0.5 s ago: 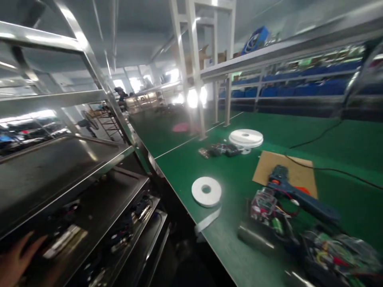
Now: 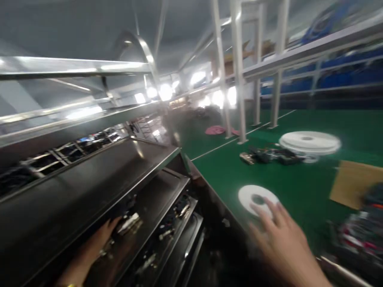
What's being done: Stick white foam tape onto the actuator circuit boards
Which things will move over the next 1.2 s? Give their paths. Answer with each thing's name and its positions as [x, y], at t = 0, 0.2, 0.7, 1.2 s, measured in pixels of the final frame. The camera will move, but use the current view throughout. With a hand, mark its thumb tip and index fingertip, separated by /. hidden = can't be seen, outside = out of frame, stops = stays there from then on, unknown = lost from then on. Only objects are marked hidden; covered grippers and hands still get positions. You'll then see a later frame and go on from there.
white foam tape roll: [259, 200] [252, 198] [249, 203] [253, 217]
black valve actuator with circuit board: [124, 217] [123, 215] [138, 215] [160, 213]
right hand: [254, 222]/[251, 207] [237, 203]/[240, 193] [240, 211]/[238, 202] [251, 235]/[242, 222]

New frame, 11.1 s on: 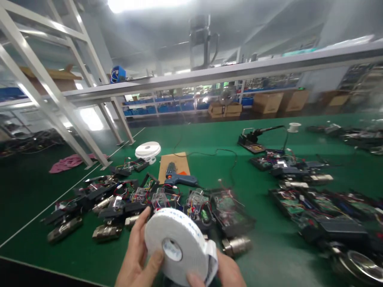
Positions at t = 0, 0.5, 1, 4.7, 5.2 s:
white foam tape roll: [176, 247] [201, 236] [181, 231] hidden [237, 201]
small blue battery pack: hidden hidden hidden [270, 268] [278, 220]
left hand: [155, 245]/[143, 217] [213, 269]/[195, 231] [203, 250]/[201, 217] unknown

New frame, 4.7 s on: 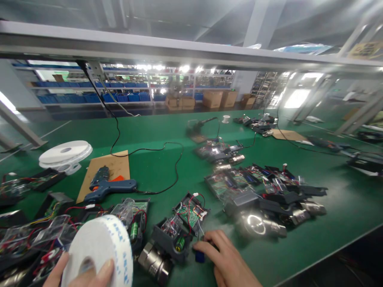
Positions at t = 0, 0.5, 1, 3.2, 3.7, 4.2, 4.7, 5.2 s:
white foam tape roll: hidden [161, 206] [179, 196] hidden hidden hidden [159, 187] [161, 189]
small blue battery pack: [199, 256] [205, 208] [206, 208] hidden hidden hidden [195, 219] [195, 219]
right hand: [218, 268]/[193, 250] [205, 213]/[198, 207] [206, 212]/[199, 207] [207, 216]/[194, 222] [209, 221]/[192, 215] [205, 223]/[189, 215] [203, 207]/[198, 208] [205, 216]/[196, 212]

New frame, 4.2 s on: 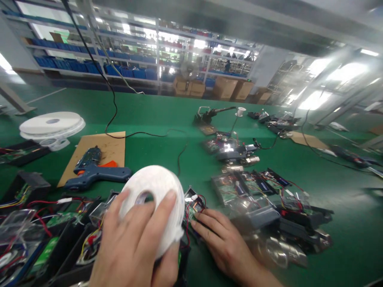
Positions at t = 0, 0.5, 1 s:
right hand: [207, 236]/[190, 224] [208, 216]/[202, 217] [210, 229]/[200, 223]

